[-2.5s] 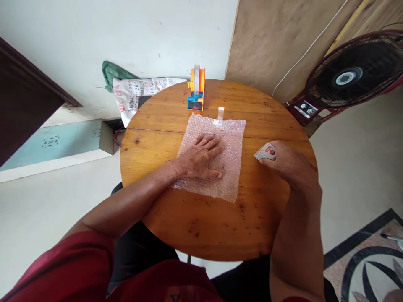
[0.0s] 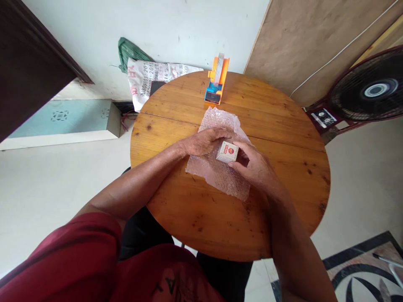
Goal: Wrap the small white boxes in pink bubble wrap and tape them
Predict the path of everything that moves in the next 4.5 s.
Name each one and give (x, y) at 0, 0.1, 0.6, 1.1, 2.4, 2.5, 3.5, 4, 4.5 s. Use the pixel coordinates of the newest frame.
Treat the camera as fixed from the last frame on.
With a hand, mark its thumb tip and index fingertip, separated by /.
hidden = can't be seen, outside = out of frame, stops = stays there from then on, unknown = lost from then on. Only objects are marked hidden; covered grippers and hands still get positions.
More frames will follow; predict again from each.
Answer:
pink bubble wrap sheet: (219, 156) (219, 156) (221, 152) (219, 155) (221, 154) (221, 154) (228, 154) (230, 154) (225, 154)
right hand: (231, 162)/(227, 143) (232, 162)/(228, 142) (233, 163)/(229, 141) (233, 163)/(233, 137) (242, 154)/(245, 134) (242, 154)/(245, 134) (247, 146)/(248, 130) (240, 160)/(233, 145) (225, 167)/(225, 151)

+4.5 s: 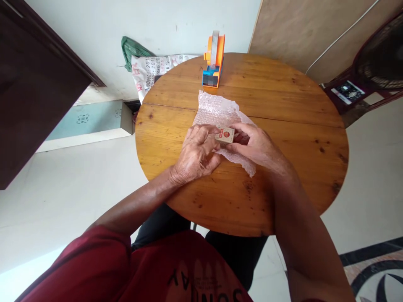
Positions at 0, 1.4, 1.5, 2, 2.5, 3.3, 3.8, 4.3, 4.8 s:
small white box with red logo: (225, 136) (221, 147) (222, 150) (222, 153) (221, 153) (218, 153) (214, 149) (212, 148) hidden
pink bubble wrap sheet: (221, 132) (221, 136) (222, 137) (223, 141) (222, 140) (222, 140) (218, 143) (217, 143) (221, 141)
left hand: (217, 154)/(217, 151) (223, 144)/(211, 145) (223, 146)/(211, 146) (227, 151)/(212, 147) (221, 149)/(217, 141) (223, 147)/(218, 142) (205, 145)/(204, 143) (195, 144)/(187, 137) (202, 147)/(200, 147)
right hand: (222, 146)/(223, 131) (234, 146)/(238, 151) (234, 148)/(238, 152) (233, 153)/(238, 154) (226, 148)/(227, 146) (224, 147)/(221, 154) (221, 151)/(219, 153) stops

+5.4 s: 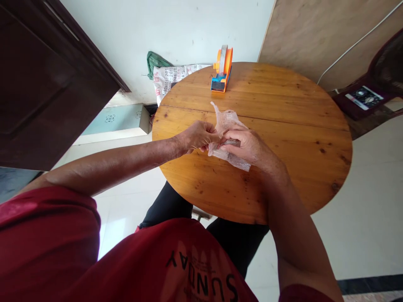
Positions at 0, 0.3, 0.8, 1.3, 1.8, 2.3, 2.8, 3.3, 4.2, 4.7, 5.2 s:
pink bubble wrap sheet: (228, 138) (229, 137) (233, 136) (234, 137) (237, 138) (237, 138) (236, 142) (238, 138) (232, 140) (237, 137) (238, 137)
left hand: (220, 141)/(215, 140) (222, 143)/(219, 144) (221, 146)/(221, 152) (222, 150)/(224, 155) (226, 148)/(226, 150) (226, 147)/(226, 151) (226, 147)/(226, 151) (226, 152)/(225, 152) (225, 153)/(228, 150) stops
right hand: (222, 146)/(220, 147) (222, 146)/(223, 142) (225, 148)/(231, 146) (232, 146)/(230, 145) (241, 133)/(236, 130) (240, 122)/(241, 130) (236, 126)/(240, 133) (258, 136)/(257, 138) (233, 153)/(235, 147) (242, 154)/(245, 162) (238, 148)/(250, 143)

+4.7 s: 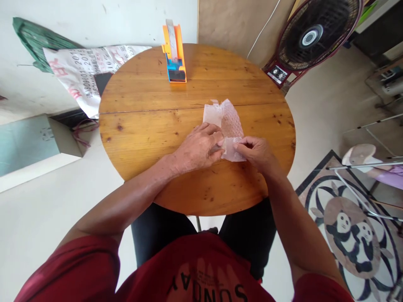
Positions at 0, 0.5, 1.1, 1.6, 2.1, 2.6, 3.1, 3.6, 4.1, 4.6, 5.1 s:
pink bubble wrap sheet: (225, 131) (226, 130) (219, 128) (216, 129) (216, 129) (218, 132) (218, 130) (218, 133) (220, 129) (217, 129) (216, 128)
left hand: (221, 150)/(219, 148) (222, 150)/(220, 146) (219, 149)/(220, 147) (216, 145)/(218, 140) (218, 146)/(217, 141) (217, 147)/(214, 139) (218, 146)/(221, 138) (218, 146)/(220, 138) (217, 146)/(218, 142) (219, 145)/(222, 136) (221, 144)/(220, 140)
right hand: (234, 146)/(239, 152) (231, 141)/(236, 132) (226, 142)/(231, 116) (220, 152)/(221, 124) (217, 156)/(222, 120) (230, 139)/(227, 139) (222, 136)/(218, 141) (226, 119)/(226, 120) (216, 118)/(222, 121) (216, 117)/(220, 120) (215, 115)/(217, 117)

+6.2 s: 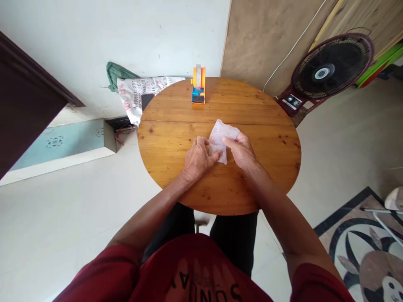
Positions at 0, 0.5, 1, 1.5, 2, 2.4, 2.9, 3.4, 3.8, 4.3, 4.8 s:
pink bubble wrap sheet: (221, 141) (219, 155) (219, 158) (219, 161) (219, 157) (218, 134) (218, 135) (219, 133) (220, 136) (220, 138) (223, 142)
left hand: (218, 153)/(207, 143) (215, 154)/(212, 145) (214, 155)/(214, 147) (210, 166)/(216, 152) (213, 160)/(219, 147) (223, 130)/(220, 132) (221, 125)/(224, 130) (224, 131)/(226, 127) (223, 129)/(223, 128) (224, 131)/(225, 129) (227, 138)/(229, 133)
right hand: (222, 138)/(224, 135) (220, 154)/(219, 153) (219, 163)/(217, 156) (226, 165)/(217, 158) (226, 160)/(216, 150) (223, 134)/(219, 130) (220, 136)/(216, 130) (222, 136)/(220, 129) (223, 135)/(223, 132) (225, 134)/(222, 129) (233, 128)/(230, 131)

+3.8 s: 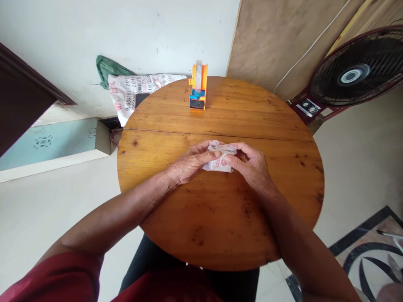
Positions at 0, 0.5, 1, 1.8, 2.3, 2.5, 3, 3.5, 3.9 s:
small white box with red logo: (220, 163) (221, 164) (222, 172) (221, 170) (220, 165) (218, 162) (218, 157) stops
pink bubble wrap sheet: (220, 158) (221, 160) (224, 167) (220, 168) (218, 165) (217, 162) (216, 158) stops
left hand: (225, 153)/(225, 147) (225, 154)/(228, 148) (230, 165)/(232, 155) (230, 162)/(228, 159) (226, 152)/(225, 157) (223, 150)/(224, 154) (221, 145)/(223, 147) (221, 145)/(223, 146) (220, 146)/(221, 148)
right hand: (224, 157)/(225, 151) (227, 156)/(224, 147) (239, 149)/(235, 152) (233, 156)/(227, 161) (227, 161)/(219, 160) (228, 162)/(217, 159) (222, 171)/(215, 160) (219, 170)/(227, 139) (219, 167)/(223, 144)

